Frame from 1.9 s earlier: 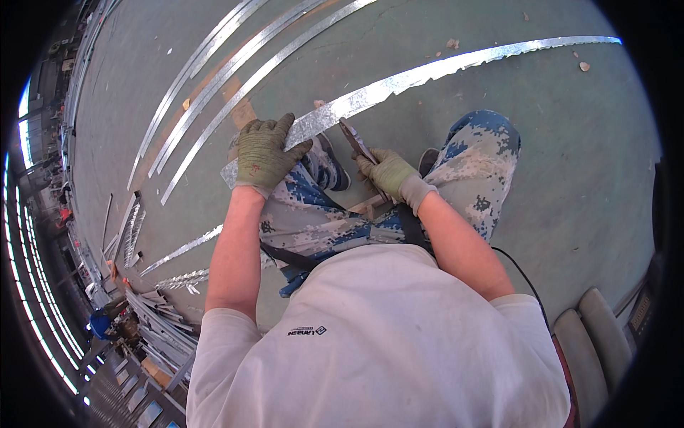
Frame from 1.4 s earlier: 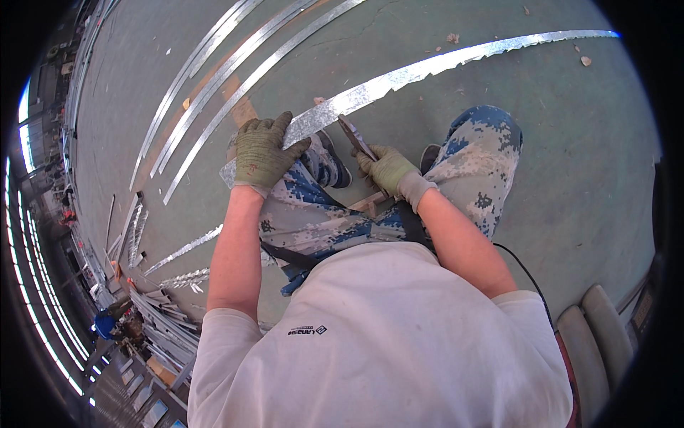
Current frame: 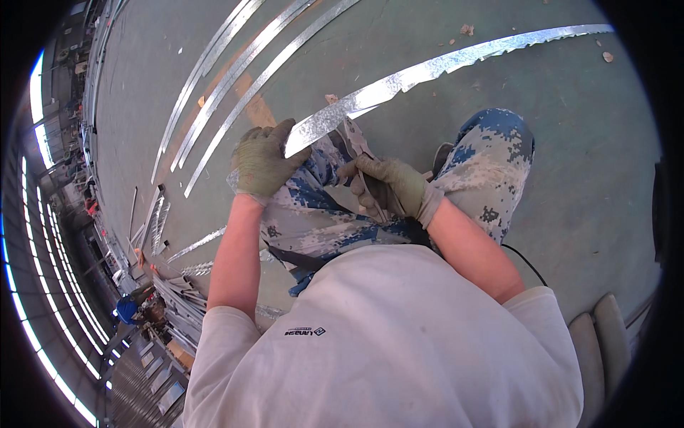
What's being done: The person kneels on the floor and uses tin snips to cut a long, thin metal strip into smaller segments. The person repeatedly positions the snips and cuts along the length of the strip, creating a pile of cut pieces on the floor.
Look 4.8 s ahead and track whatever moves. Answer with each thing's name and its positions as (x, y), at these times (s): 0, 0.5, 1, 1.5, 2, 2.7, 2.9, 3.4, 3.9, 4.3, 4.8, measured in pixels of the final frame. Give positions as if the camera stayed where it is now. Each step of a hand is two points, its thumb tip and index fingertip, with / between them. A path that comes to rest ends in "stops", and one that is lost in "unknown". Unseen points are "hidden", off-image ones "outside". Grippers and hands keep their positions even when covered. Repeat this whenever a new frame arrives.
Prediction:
metal snips (pliers): (358, 160) (373, 147) (377, 140) (375, 140) (394, 122) (399, 116) (393, 119) (399, 110) (411, 109) (394, 131) (354, 151)
left hand: (303, 150)/(292, 123) (306, 144)/(295, 117) (310, 142)/(296, 113) (308, 140)/(296, 113) (318, 136)/(307, 117) (325, 135)/(313, 113) (318, 144)/(303, 109) (246, 131)/(239, 113) (260, 133)/(277, 121) (268, 123)/(285, 113) (267, 128)/(285, 118)
right hand: (363, 156)/(346, 175) (362, 155)/(363, 164) (365, 154)/(365, 152) (362, 157)/(364, 155) (394, 144)/(403, 135) (405, 136)/(413, 123) (402, 140)/(411, 128) (407, 132)/(414, 115) (415, 127)/(422, 112) (389, 148)/(390, 145) (350, 167)/(348, 161)

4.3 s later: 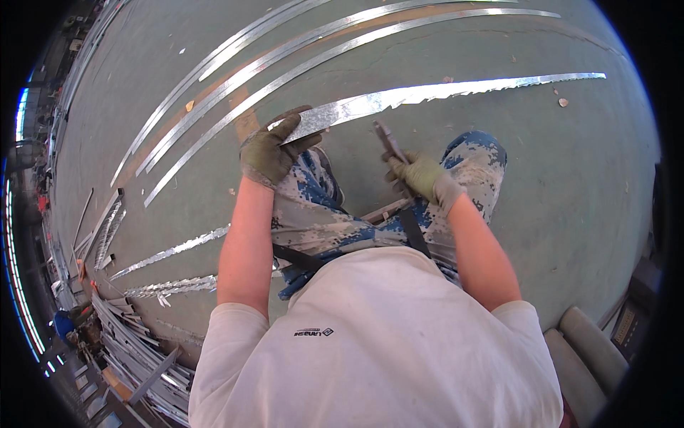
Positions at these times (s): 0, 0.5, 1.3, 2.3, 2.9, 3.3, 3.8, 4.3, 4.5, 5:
long serrated metal strip: (422, 93) (424, 94) (426, 94) (423, 90) (437, 90) (432, 93) (429, 91) (427, 93) (429, 94) (440, 98)
metal snips (pliers): (392, 148) (356, 161) (354, 157) (355, 154) (363, 159) (360, 155) (362, 150) (377, 144) (382, 140) (390, 127)
left hand: (291, 114)/(307, 110) (291, 117)/(308, 114) (293, 120)/(307, 117) (279, 120)/(297, 113) (287, 115)/(305, 111) (292, 117)/(308, 114) (294, 116)/(308, 111) (310, 114)/(320, 108) (318, 109)/(327, 104) (336, 99)/(344, 94)
right hand: (388, 160)/(384, 161) (353, 172)/(347, 171) (351, 166)/(352, 182) (365, 162)/(348, 180) (353, 171)/(348, 178) (351, 166)/(345, 171) (353, 168)/(353, 171) (367, 165)/(371, 164) (379, 158)/(388, 152) (390, 148)/(400, 140)

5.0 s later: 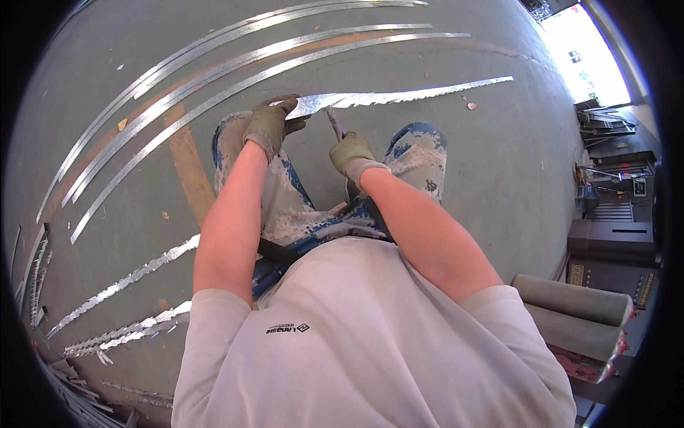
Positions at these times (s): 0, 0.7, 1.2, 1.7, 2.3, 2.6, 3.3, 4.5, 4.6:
long serrated metal strip: (385, 97) (378, 92) (374, 89) (374, 89) (382, 96) (385, 96) (387, 93) (427, 95) (426, 95)
metal snips (pliers): (337, 128) (316, 158) (297, 150) (297, 150) (303, 135) (306, 135) (351, 146) (340, 156) (342, 154)
left hand: (294, 99)/(298, 96) (270, 89)/(292, 100) (267, 90)/(291, 100) (283, 99)/(292, 103) (291, 95)/(288, 96) (293, 96)/(293, 96) (285, 95)/(297, 101) (312, 112)/(315, 110) (319, 111)/(322, 108)
right hand: (339, 146)/(345, 141) (311, 171)/(311, 179) (291, 163)/(289, 175) (289, 171)/(289, 177) (312, 158)/(318, 151) (315, 155)/(320, 150) (340, 150)/(338, 153) (347, 131)/(328, 147) (353, 127)/(331, 143)

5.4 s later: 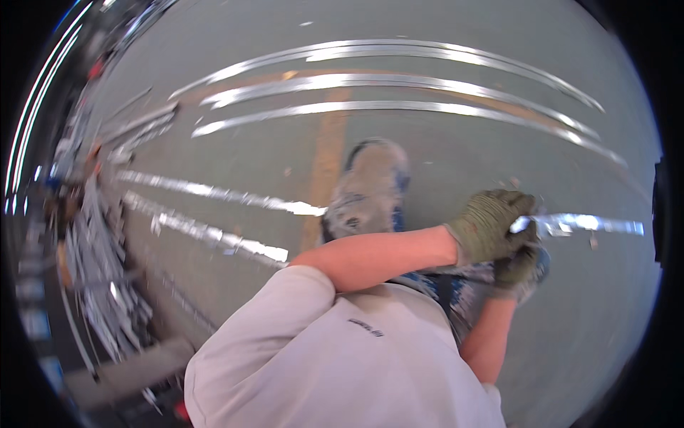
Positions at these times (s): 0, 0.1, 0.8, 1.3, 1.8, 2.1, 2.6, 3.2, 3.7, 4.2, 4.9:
long serrated metal strip: (577, 223) (574, 220) (589, 214) (562, 181) (564, 183) (569, 205) (570, 191) (559, 197) (550, 197) (568, 217) (599, 204)
metal snips (pliers): (517, 241) (524, 242) (544, 220) (520, 183) (500, 182) (487, 186) (529, 195) (529, 195) (515, 206) (519, 231) (548, 246)
small metal-frame stool: hidden hidden hidden (380, 292) (355, 309) (339, 293) (329, 147) (432, 122) (451, 102) (435, 132) (435, 132)
left hand: (524, 227)/(529, 196) (496, 205)/(498, 172) (353, 240)/(348, 238) (345, 233)/(340, 231) (349, 250)/(343, 248) (367, 244)/(360, 240) (371, 170)/(363, 168) (419, 106)/(412, 106) (433, 88)/(428, 89) (530, 182)/(520, 188) (576, 225)/(572, 233)
right hand: (533, 226)/(528, 212) (539, 222)/(532, 203) (548, 200)/(540, 188) (511, 178)/(504, 175) (491, 175)/(483, 178) (480, 177)/(470, 180) (528, 174)/(521, 175) (530, 175)/(522, 178) (515, 188)/(511, 190) (518, 214)/(515, 215) (555, 226)/(547, 244)

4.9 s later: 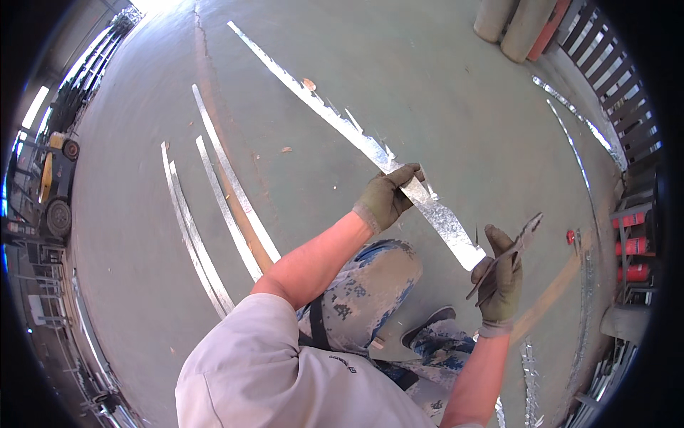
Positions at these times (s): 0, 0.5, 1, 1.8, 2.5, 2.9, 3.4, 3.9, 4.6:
long serrated metal strip: (363, 144) (317, 181) (296, 211) (414, 160) (407, 145) (407, 150) (407, 151) (409, 155) (419, 159)
metal snips (pliers): (515, 248) (521, 344) (502, 356) (540, 350) (498, 347) (487, 349) (488, 349) (487, 349) (479, 357)
left hand: (406, 169)/(416, 168) (401, 196)/(416, 195) (342, 200)/(373, 198) (491, 196)/(481, 210) (478, 217)/(466, 222) (472, 231)/(462, 236) stops
right hand: (499, 253)/(492, 233) (463, 349)/(489, 315) (443, 344)/(462, 323) (548, 336)/(541, 324) (499, 331)/(490, 324) (490, 334)/(481, 327) (487, 334)/(480, 329) (483, 334)/(477, 330) (475, 345)/(471, 336)

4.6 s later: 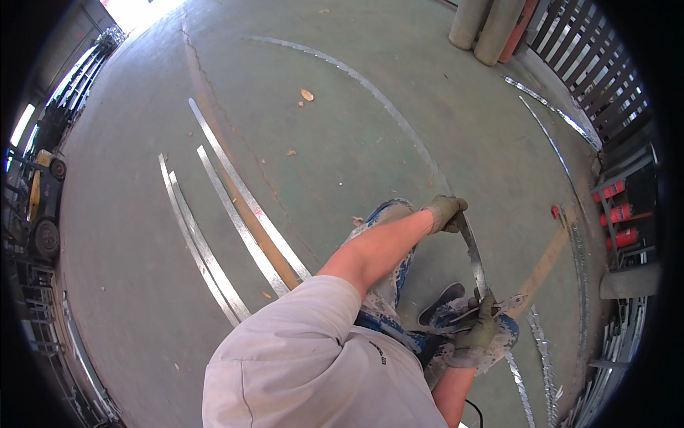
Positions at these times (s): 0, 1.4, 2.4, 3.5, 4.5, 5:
long serrated metal strip: (417, 144) (414, 161) (447, 219) (433, 217) stops
metal snips (pliers): (498, 307) (525, 333) (544, 325) (508, 344) (489, 330) (491, 330)
left hand: (465, 204)/(462, 211) (486, 232)/(485, 225) (466, 231)/(470, 211) (467, 242)/(470, 222) stops
right hand: (492, 296)/(486, 291) (524, 325)/(528, 309) (540, 320)/(540, 306) (507, 340)/(506, 329) (475, 336)/(472, 335) (479, 336)/(478, 334)

